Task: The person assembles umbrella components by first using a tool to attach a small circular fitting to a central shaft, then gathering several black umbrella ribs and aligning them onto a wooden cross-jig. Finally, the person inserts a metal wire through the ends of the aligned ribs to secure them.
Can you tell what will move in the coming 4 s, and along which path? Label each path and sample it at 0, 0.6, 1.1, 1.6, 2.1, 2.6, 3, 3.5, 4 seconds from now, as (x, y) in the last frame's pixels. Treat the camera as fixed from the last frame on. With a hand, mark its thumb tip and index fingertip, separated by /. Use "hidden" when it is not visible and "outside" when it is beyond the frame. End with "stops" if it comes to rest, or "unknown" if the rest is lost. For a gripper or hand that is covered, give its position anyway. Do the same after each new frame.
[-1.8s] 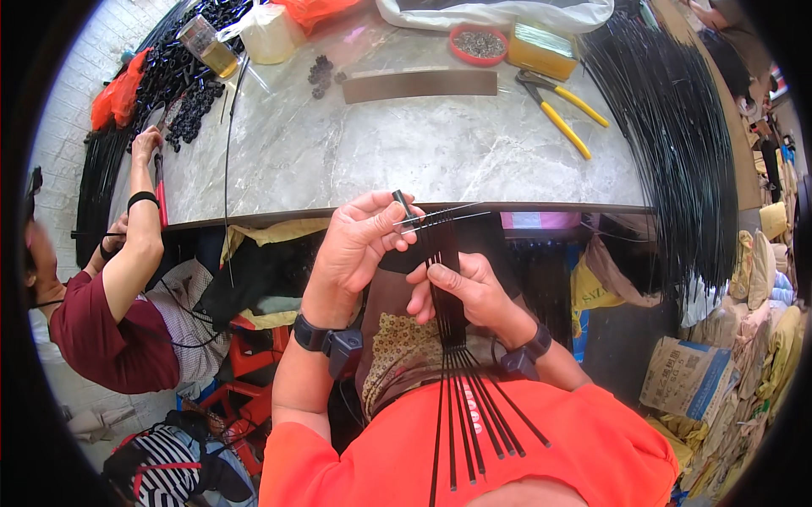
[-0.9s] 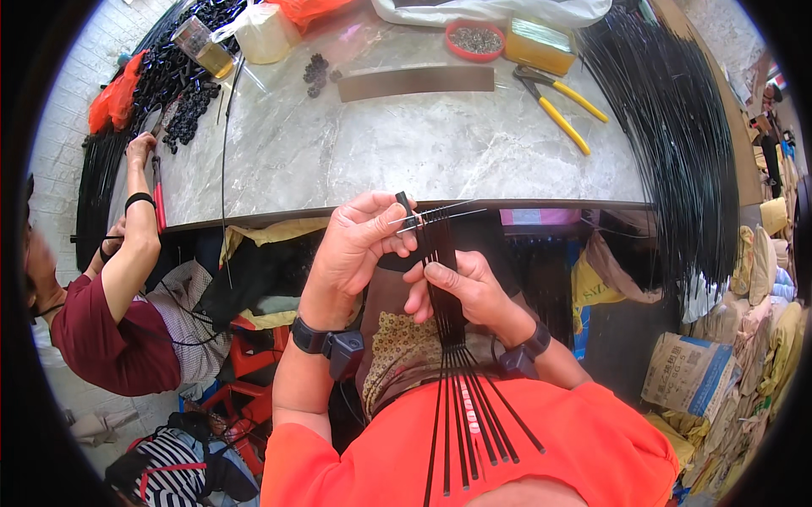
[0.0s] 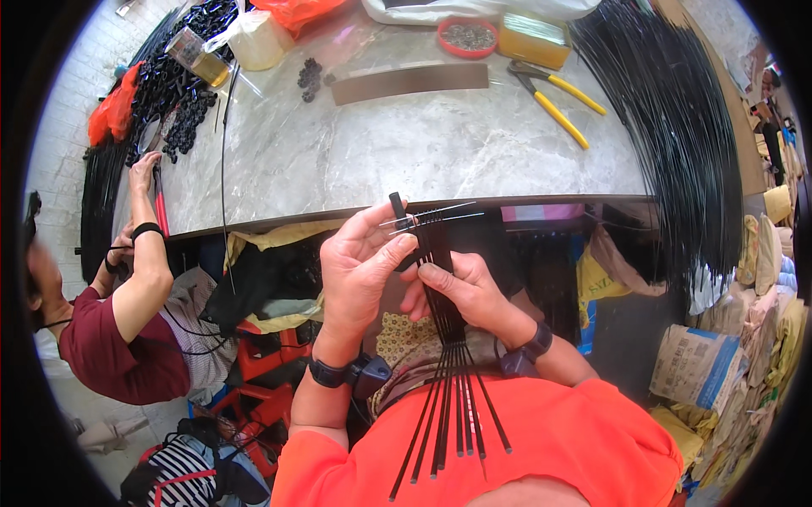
bundle of black umbrella ribs with wire and hub: (447, 311) (445, 313) (436, 308) (425, 305) (415, 316) (408, 328) stops
left hand: (409, 239)/(400, 202) (406, 242)/(398, 207) (382, 251)/(371, 215) (369, 259)/(358, 221) (355, 268)/(344, 239) (351, 287)/(336, 255) stops
right hand: (428, 266)/(404, 276) (424, 272)/(402, 280) (411, 266)/(401, 248) (395, 267)/(393, 262) (381, 280)/(380, 272) (379, 290)/(374, 287) (373, 290)/(375, 290) (374, 295)/(382, 293) (371, 285)/(380, 285)

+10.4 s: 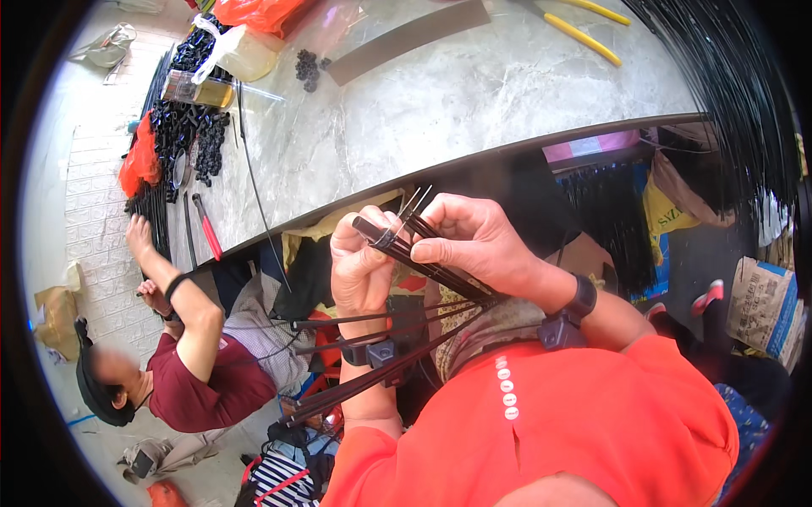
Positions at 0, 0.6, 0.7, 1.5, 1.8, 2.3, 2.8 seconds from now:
bundle of black umbrella ribs with wire and hub: (455, 280) (468, 280) (470, 278) (494, 293) (498, 306) (521, 273) (518, 225)
left hand: (384, 252)/(373, 235) (407, 244)/(400, 224) (409, 242)/(401, 222) (435, 262)/(430, 234) (459, 294)/(454, 270) (482, 233)/(491, 186) (385, 23)/(387, 17)
right hand: (417, 250)/(419, 239) (435, 239)/(445, 232) (437, 237)/(447, 231) (470, 265)/(465, 241) (494, 295)/(477, 275) (513, 240)/(493, 228) (503, 187)/(492, 191)

